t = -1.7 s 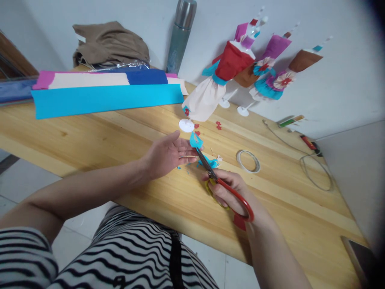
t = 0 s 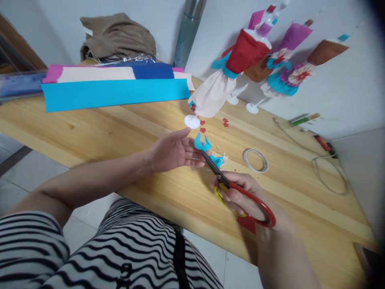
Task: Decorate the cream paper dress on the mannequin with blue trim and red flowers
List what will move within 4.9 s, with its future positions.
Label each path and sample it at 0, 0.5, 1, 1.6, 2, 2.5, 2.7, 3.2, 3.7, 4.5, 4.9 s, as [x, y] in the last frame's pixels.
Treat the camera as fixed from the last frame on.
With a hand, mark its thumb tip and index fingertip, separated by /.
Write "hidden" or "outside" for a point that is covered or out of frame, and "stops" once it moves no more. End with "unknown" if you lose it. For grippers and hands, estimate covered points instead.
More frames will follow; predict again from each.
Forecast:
scissors with red and yellow handles: [230, 188] [229, 185] [230, 190] [237, 165] [237, 160] [237, 160] stops
small blue paper trim cutout: [202, 144] [203, 143] [203, 140] [211, 139] [215, 142] stops
left hand: [192, 125]/[201, 146] [191, 125]/[202, 143] [188, 123]/[201, 142] [186, 117]/[217, 145] [184, 115]/[225, 147] [185, 116]/[223, 148] [184, 116]/[223, 147] [181, 115]/[224, 146] [182, 115]/[222, 146] [182, 119]/[226, 147] [181, 119]/[226, 146]
right hand: [223, 191]/[209, 189] [228, 193]/[209, 186] [218, 199]/[211, 190] [226, 166]/[225, 150] [232, 157]/[227, 147] [234, 158]/[227, 148] [235, 157]/[228, 147] [234, 159]/[228, 147] [233, 159]/[227, 148] [238, 157]/[231, 149] [236, 158]/[230, 148]

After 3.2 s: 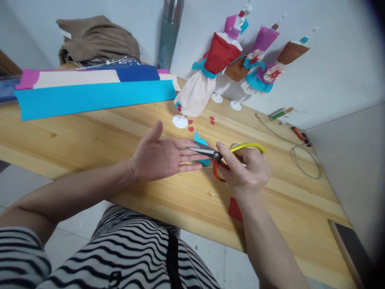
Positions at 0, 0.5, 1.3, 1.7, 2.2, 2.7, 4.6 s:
scissors with red and yellow handles: [223, 157] [223, 157] [225, 159] [224, 159] [225, 158] [264, 156] hidden
small blue paper trim cutout: [200, 140] [201, 141] [201, 141] [201, 142] [201, 141] [193, 133] [193, 136]
left hand: [165, 117]/[207, 145] [166, 117]/[206, 144] [166, 121]/[209, 145] [166, 120]/[209, 145] [164, 119]/[204, 143] [164, 118]/[195, 136] [166, 119]/[196, 140]
right hand: [220, 155]/[213, 145] [219, 155]/[212, 146] [223, 153]/[216, 147] [222, 154]/[215, 145] [223, 154]/[214, 146] [253, 155]/[262, 146] unknown

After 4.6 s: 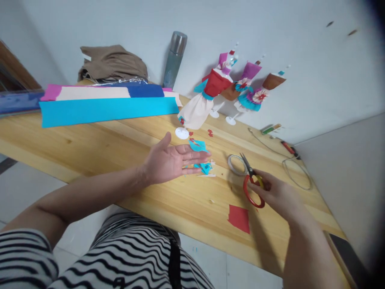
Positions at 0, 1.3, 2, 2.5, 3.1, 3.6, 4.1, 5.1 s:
small blue paper trim cutout: [197, 145] [197, 150] [194, 131] [196, 125] stops
left hand: [174, 130]/[200, 149] [183, 139]/[196, 153] [193, 136]/[193, 131] [198, 135]/[196, 132] [199, 131]/[197, 133] [198, 131]/[196, 132] [200, 130]/[197, 133] [196, 122]/[197, 130]

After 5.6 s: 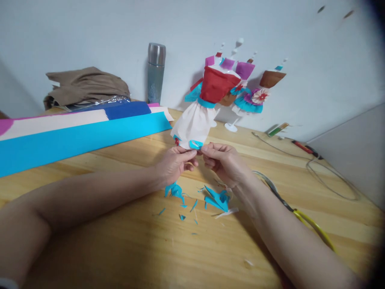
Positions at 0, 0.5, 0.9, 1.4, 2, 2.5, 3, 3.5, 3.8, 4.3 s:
right hand: [197, 147]/[204, 156] [204, 146]/[212, 154] [195, 148]/[199, 154] [196, 147]/[203, 156] [196, 147]/[205, 156] [196, 148]/[205, 156] [197, 149]/[205, 156] [192, 149]/[201, 156] [195, 148]/[204, 156] [196, 142]/[203, 149]

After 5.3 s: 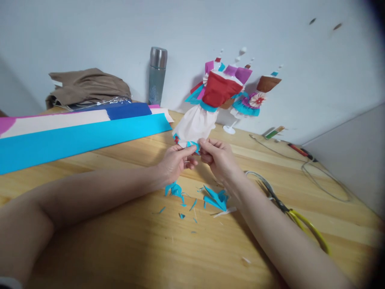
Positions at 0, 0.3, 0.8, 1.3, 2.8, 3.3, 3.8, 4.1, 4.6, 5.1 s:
white tape roll: [259, 182] [259, 182] [259, 182] [259, 182] [259, 182] [259, 182] [259, 182] [258, 177] [244, 176] [238, 186]
red paper square: hidden hidden hidden outside hidden hidden hidden [217, 218] stops
left hand: [201, 146]/[197, 150] [200, 146]/[197, 149] [205, 153]/[200, 153] [199, 158]/[196, 153] [238, 235]/[239, 240] unknown
right hand: [197, 138]/[204, 151] [196, 142]/[201, 151] [196, 139]/[204, 152] [205, 147]/[207, 148] unknown

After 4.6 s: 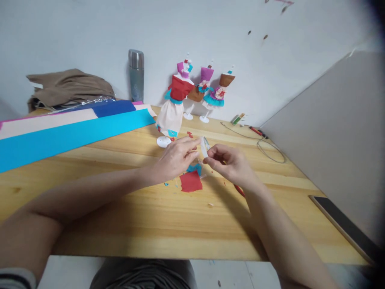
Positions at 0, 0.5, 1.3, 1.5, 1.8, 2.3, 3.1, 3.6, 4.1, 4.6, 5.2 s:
scissors with red and yellow handles: [239, 189] [240, 183] [240, 177] [240, 175] [259, 161] [227, 168] [228, 167] [223, 179] [242, 176] [239, 180] [239, 180]
white tape roll: [205, 149] [202, 157] [208, 156] [208, 150] [213, 145] [216, 140] [211, 146] [211, 150] [208, 147] [209, 153] [212, 153]
left hand: [197, 152]/[205, 147] [198, 159]/[196, 163] [199, 148]/[198, 151] [203, 143]/[201, 146] [206, 137]/[205, 141] [206, 135]/[206, 137] [207, 138]/[207, 139] [206, 136]/[204, 138] [206, 130]/[205, 132] [208, 134]/[207, 136] [209, 141]/[202, 146]
right hand: [202, 160]/[210, 164] [202, 170]/[208, 174] [244, 180]/[240, 169] [241, 181]/[237, 170] [268, 164]/[246, 156] [230, 164]/[214, 167] [225, 162]/[215, 163] [212, 188]/[207, 175] [234, 180]/[226, 170] [210, 165]/[209, 165] [214, 148]/[213, 147]

